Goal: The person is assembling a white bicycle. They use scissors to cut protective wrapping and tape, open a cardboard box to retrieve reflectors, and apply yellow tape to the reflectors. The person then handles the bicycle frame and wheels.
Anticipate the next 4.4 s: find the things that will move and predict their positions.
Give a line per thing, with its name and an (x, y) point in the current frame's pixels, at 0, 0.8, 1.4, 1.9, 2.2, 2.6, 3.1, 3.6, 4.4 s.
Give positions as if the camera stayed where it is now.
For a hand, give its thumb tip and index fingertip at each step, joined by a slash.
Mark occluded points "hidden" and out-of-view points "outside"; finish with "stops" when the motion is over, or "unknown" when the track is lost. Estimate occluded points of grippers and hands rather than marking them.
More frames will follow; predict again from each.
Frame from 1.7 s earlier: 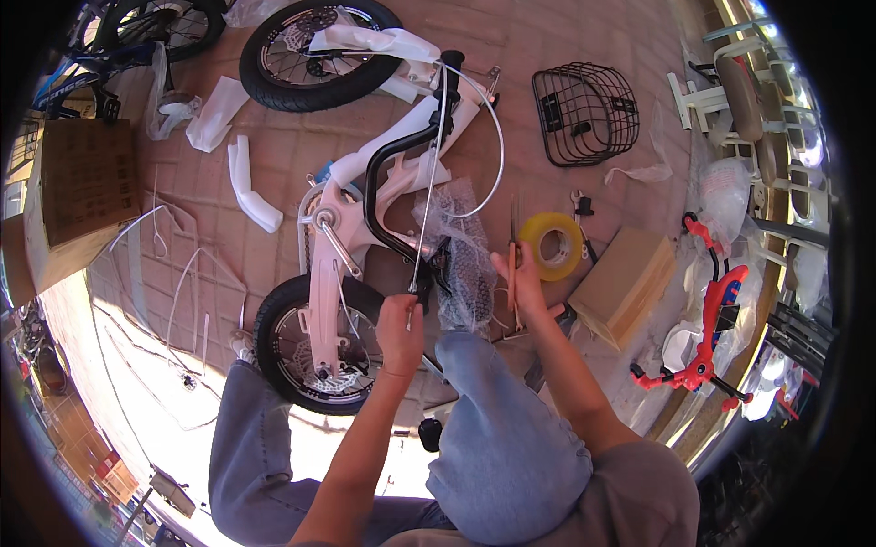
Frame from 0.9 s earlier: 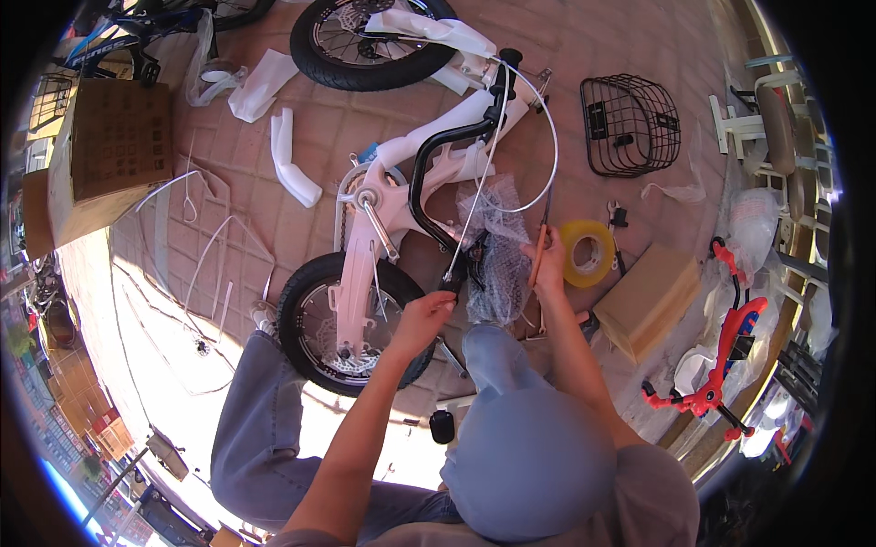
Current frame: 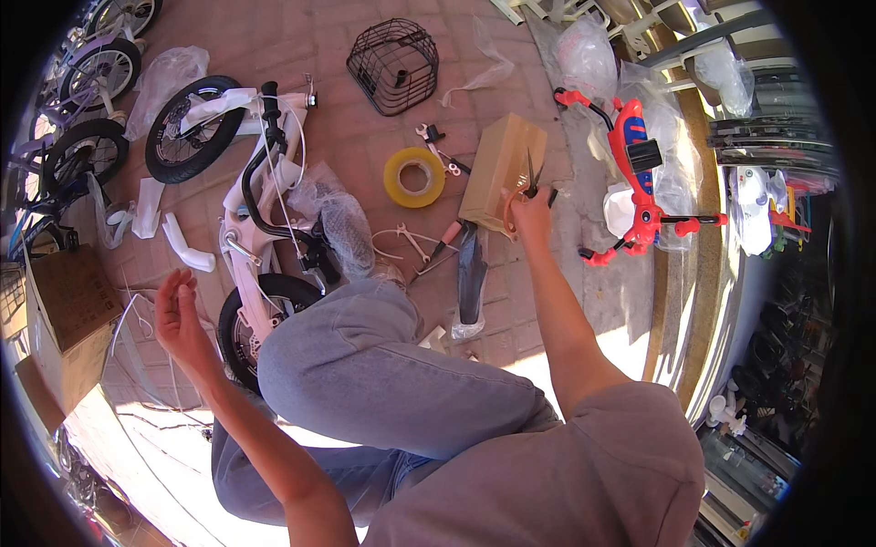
orange-handled scissors: (526, 196) (514, 173) (520, 162) (399, 86) (258, 134) (297, 197) (321, 220) (334, 113) (330, 123)
small cardboard box: (502, 174) (502, 177) (506, 181) (386, 131) (266, 173) (276, 211) (305, 191) (311, 172) (314, 171)
left hand: (181, 287)/(180, 271) (388, 353)/(390, 338) (202, 374)/(205, 367) (191, 346)/(194, 336) (189, 347)/(192, 336) (278, 297)/(273, 283) (283, 259)/(320, 249) (333, 211)/(274, 172) (352, 168)/(332, 136)
right hand: (502, 194)/(535, 192) (497, 178)/(526, 175) (508, 172)/(509, 167) (428, 123)/(413, 66) (274, 171)/(273, 110) (296, 234)/(311, 175) (312, 243)/(319, 199) (314, 109)/(326, 106) (310, 106)/(308, 101)

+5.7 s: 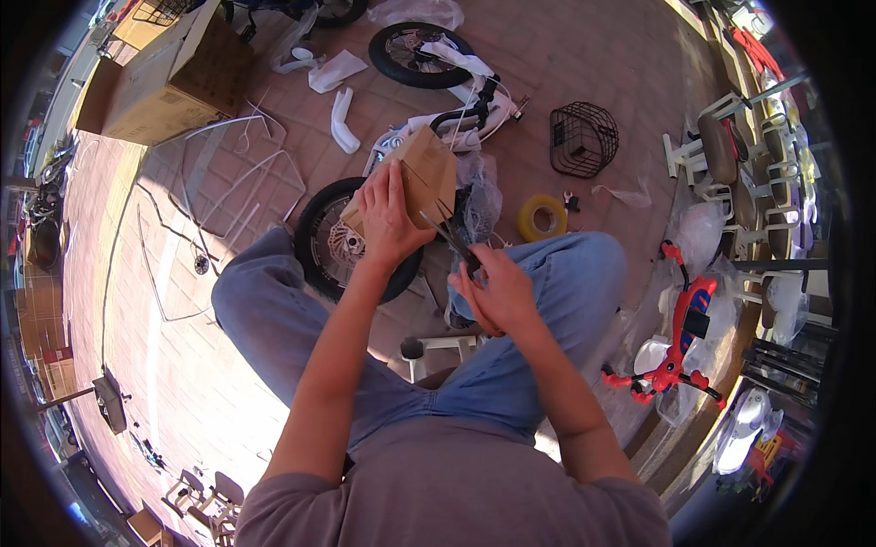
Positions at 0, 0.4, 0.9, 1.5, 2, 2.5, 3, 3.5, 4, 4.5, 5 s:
orange-handled scissors: (465, 263) (475, 269) (472, 259) (474, 251) (480, 257) (481, 258) (484, 261) (475, 272) (466, 277) (457, 264) (448, 252)
left hand: (428, 226)/(396, 159) (428, 231)/(394, 167) (427, 229)/(391, 165) (455, 230)/(425, 181) (456, 240)/(429, 190) (455, 241)/(429, 192) (457, 245)/(434, 192) (441, 240)/(408, 188) (441, 242)/(408, 192) (440, 240)/(412, 197) (433, 228)/(412, 199)
right hand: (454, 277)/(472, 254) (459, 283)/(478, 265) (454, 270)/(476, 264) (453, 253)/(481, 256) (458, 260)/(483, 261) (459, 261)/(483, 262) (469, 266)/(488, 264) (480, 250)/(456, 267) (478, 252)/(451, 273) (465, 231)/(438, 251) (453, 218)/(434, 240)

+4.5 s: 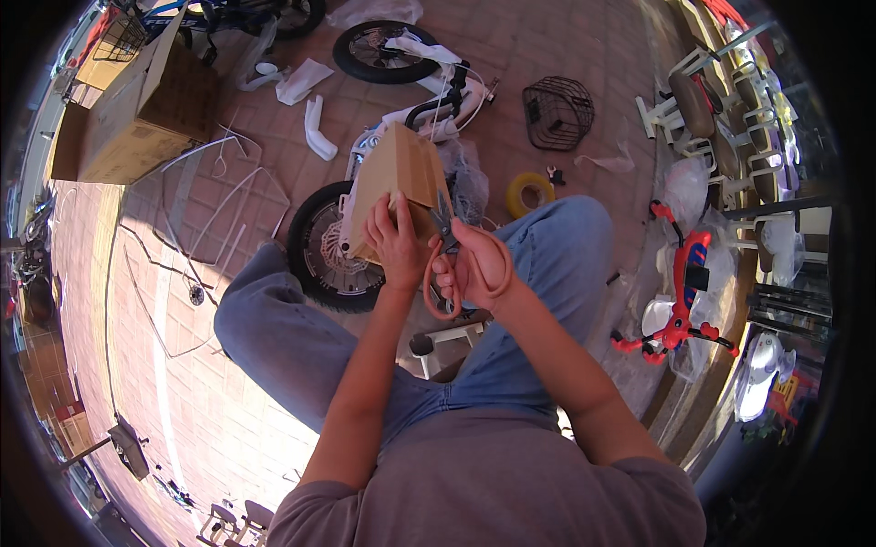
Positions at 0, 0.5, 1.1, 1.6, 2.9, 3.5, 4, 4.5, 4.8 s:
orange-handled scissors: (456, 253) (445, 242) (460, 209) (439, 199) (444, 198) (442, 199) (434, 196) (426, 214) (396, 241)
small cardboard box: (398, 189) (400, 187) (398, 189) (395, 193) (398, 194) (391, 196) (391, 195) (384, 200) (385, 210)
left hand: (434, 232)/(400, 193) (425, 222)/(401, 196) (433, 248)/(412, 203) (437, 245)/(423, 216) (440, 256)/(433, 223) (432, 255)/(439, 226) (428, 261)/(425, 225) (397, 233)/(372, 201) (378, 210)/(357, 168)
right hand: (459, 219)/(435, 243) (445, 208)/(429, 233) (434, 216)/(461, 187) (436, 205)/(435, 209) (437, 206)/(441, 200) (438, 205)/(437, 214) (429, 205)/(428, 201) (421, 230)/(425, 205) (389, 257)/(405, 226)

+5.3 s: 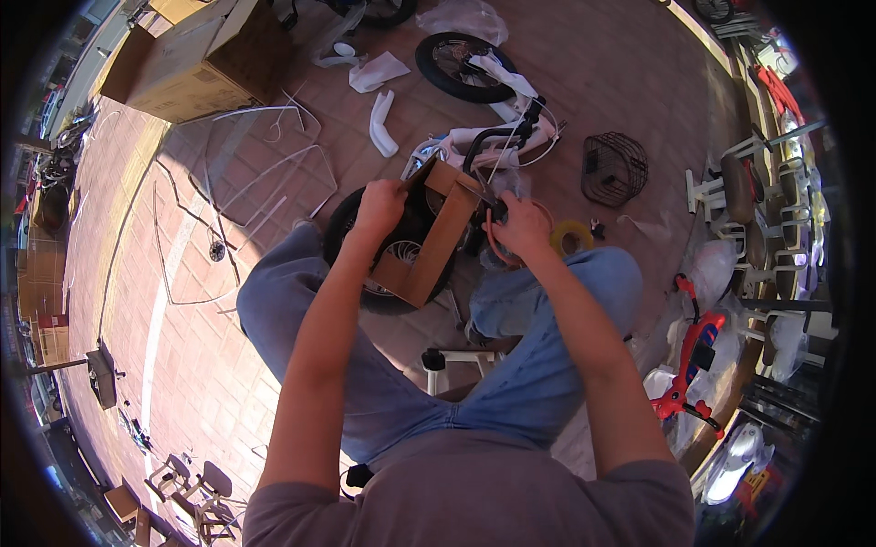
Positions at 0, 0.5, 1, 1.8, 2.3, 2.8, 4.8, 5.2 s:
orange-handled scissors: (501, 216) (501, 201) (455, 250) (508, 226) (496, 227) (622, 203) (555, 191) (555, 191)
small cardboard box: (422, 232) (421, 235) (398, 201) (400, 196) (402, 194) (392, 198) stops
left hand: (406, 193)/(402, 185) (407, 200)/(409, 197) (431, 184)/(426, 177) (420, 246)/(431, 208) (418, 236)/(426, 211) (411, 246)/(422, 222) (349, 173)/(342, 162) (381, 200)/(379, 164)
right hand: (488, 224)/(503, 199) (486, 196)/(499, 193) (447, 234)/(453, 239) (504, 250)/(496, 227) (491, 240)/(477, 227) (613, 200)/(624, 201) (463, 246)/(460, 242) (465, 255)/(457, 244)

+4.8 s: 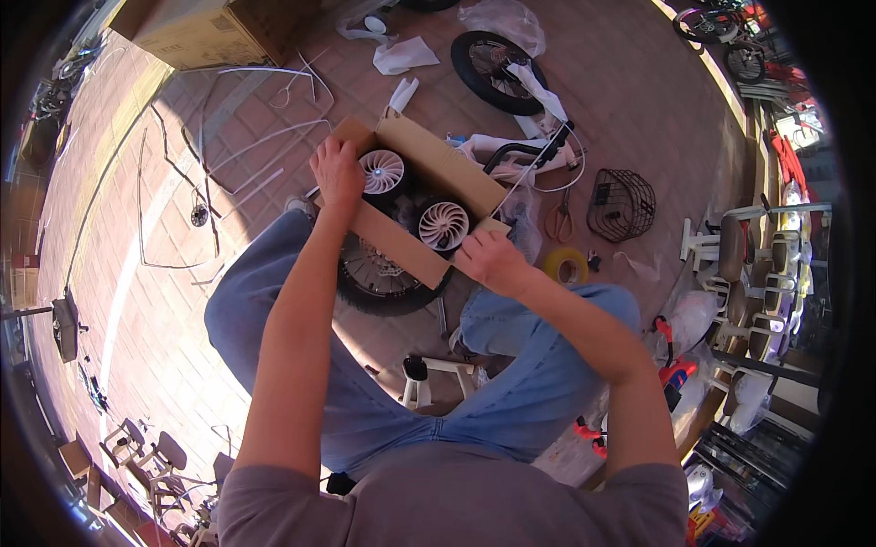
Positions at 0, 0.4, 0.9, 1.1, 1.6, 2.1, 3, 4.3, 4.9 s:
white training wheel with bracket: (379, 171) (367, 168) (381, 171) (396, 173) (367, 121) (410, 130) (470, 341) (464, 364) (474, 391)
yellow tape roll: (565, 268) (565, 268) (565, 268) (565, 268) (565, 268) (565, 268) (565, 268) (620, 289) (625, 406)
left hand: (359, 160)/(355, 147) (387, 194)/(392, 156) (388, 199)/(412, 179) (390, 197)/(422, 176) (359, 138)/(363, 96) (393, 146)/(383, 91) (423, 347)/(483, 277) (442, 349)/(429, 298) (462, 349)/(464, 297)
right hand: (472, 263)/(470, 258) (468, 269)/(463, 257) (459, 277)/(462, 264) (454, 276)/(462, 264) (459, 253)/(465, 245) (468, 205)/(443, 208) (538, 258)/(535, 263) (638, 292)/(635, 259) (690, 374)/(649, 289)

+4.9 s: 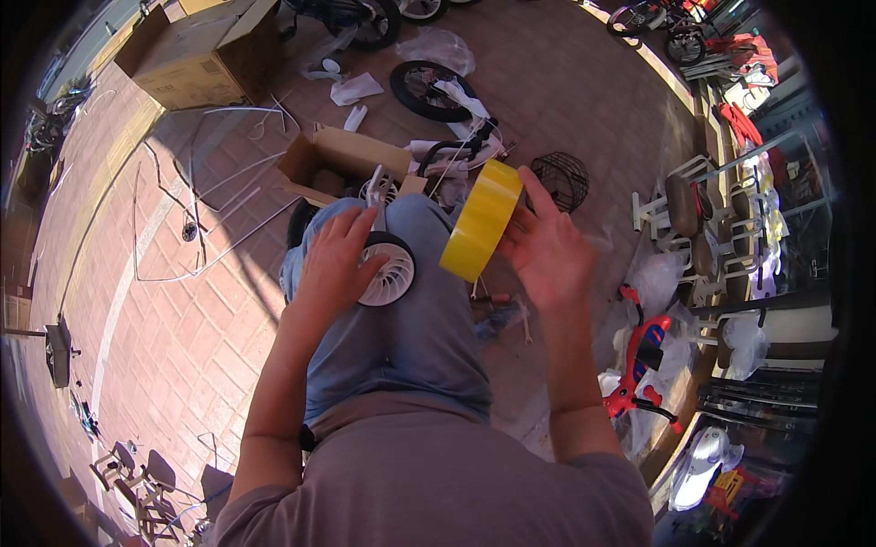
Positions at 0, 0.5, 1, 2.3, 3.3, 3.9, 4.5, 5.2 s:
yellow tape roll: (482, 220) (504, 242) (512, 268) (521, 260) (502, 247) (457, 232) (434, 200) (433, 206)
left hand: (381, 259)/(373, 210) (462, 264)/(480, 218) (475, 260)/(491, 236) (467, 230)/(473, 230) (464, 198)/(471, 214) (390, 225)/(380, 220) (343, 241)/(335, 234) (392, 254)/(370, 237)
right hand: (572, 215)/(519, 175) (538, 270)/(575, 192) (529, 251)/(543, 205) (547, 254)/(568, 213) (531, 252)/(545, 207) (478, 231)/(452, 194) (411, 196)/(395, 200) (418, 207)/(386, 207)

